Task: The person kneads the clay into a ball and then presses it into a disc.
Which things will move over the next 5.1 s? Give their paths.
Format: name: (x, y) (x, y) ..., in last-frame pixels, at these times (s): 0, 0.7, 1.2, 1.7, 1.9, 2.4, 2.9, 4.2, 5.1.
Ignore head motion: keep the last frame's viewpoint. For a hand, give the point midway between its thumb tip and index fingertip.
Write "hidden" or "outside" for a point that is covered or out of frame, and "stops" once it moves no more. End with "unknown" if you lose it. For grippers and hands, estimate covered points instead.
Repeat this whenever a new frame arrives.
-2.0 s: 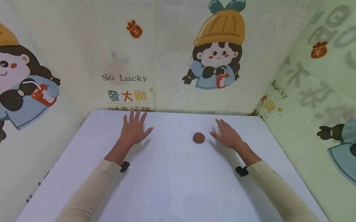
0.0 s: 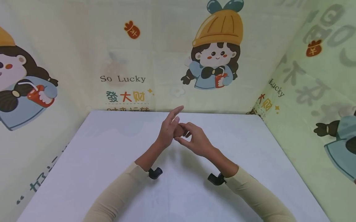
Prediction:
left hand: (181, 112) (174, 107) (177, 106) (167, 100) (172, 104) (180, 112) (182, 116) (163, 103) (176, 103)
right hand: (176, 134) (178, 120) (187, 105) (180, 113) (183, 113) (190, 109) (194, 105) (176, 111) (180, 104)

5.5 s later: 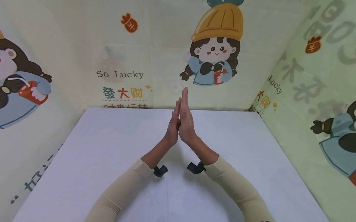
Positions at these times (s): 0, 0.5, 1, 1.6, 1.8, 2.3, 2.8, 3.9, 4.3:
left hand: (177, 104) (180, 109) (177, 107) (164, 95) (162, 92) (167, 92) (178, 99) (178, 104) (174, 101)
right hand: (183, 98) (194, 91) (189, 95) (179, 102) (179, 103) (183, 104) (191, 93) (191, 90) (185, 94)

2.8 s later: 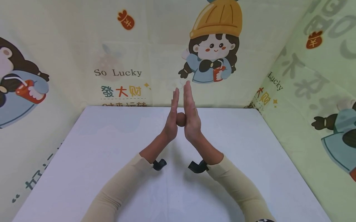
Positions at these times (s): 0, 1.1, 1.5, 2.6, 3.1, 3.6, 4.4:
brown clay lump: (181, 120) (182, 120) (178, 121) (169, 121) (171, 121) (177, 121) (185, 122)
left hand: (176, 98) (177, 104) (172, 101) (155, 90) (161, 91) (171, 98) (181, 107)
right hand: (189, 93) (189, 89) (183, 93) (173, 106) (176, 106) (182, 101) (194, 88)

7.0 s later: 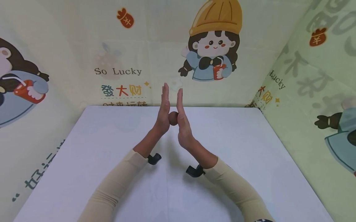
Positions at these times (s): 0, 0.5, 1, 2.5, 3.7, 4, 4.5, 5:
brown clay lump: (174, 118) (178, 118) (183, 117) (174, 122) (173, 119) (175, 119) (180, 119) (180, 118)
left hand: (167, 91) (172, 97) (179, 102) (165, 94) (167, 96) (171, 100) (176, 103) (175, 101)
right hand: (180, 101) (185, 92) (192, 84) (178, 104) (179, 100) (181, 94) (188, 88) (185, 89)

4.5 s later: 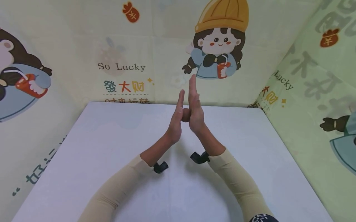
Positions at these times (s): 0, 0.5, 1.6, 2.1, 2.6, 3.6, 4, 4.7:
brown clay lump: (186, 115) (186, 114) (174, 113) (172, 113) (175, 113) (184, 115) (186, 114) (182, 116)
left hand: (181, 99) (181, 97) (162, 83) (159, 82) (166, 86) (179, 97) (180, 97) (176, 93)
right hand: (195, 84) (191, 85) (179, 98) (178, 101) (181, 98) (191, 87) (194, 85) (186, 94)

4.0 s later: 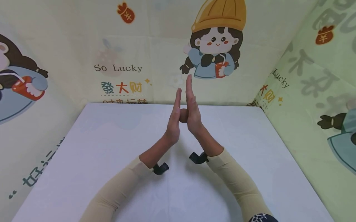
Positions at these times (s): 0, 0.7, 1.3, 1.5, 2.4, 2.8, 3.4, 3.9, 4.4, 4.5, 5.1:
brown clay lump: (184, 115) (179, 117) (177, 119) (177, 119) (183, 118) (184, 117) (187, 118) (184, 118) (179, 117) (177, 116) (175, 116)
left hand: (178, 98) (173, 94) (170, 92) (170, 92) (179, 96) (180, 98) (182, 101) (177, 97) (167, 89) (165, 87) (166, 82)
right hand: (190, 86) (183, 95) (182, 101) (182, 102) (190, 95) (192, 91) (197, 84) (189, 89) (184, 94) (183, 95) (181, 102)

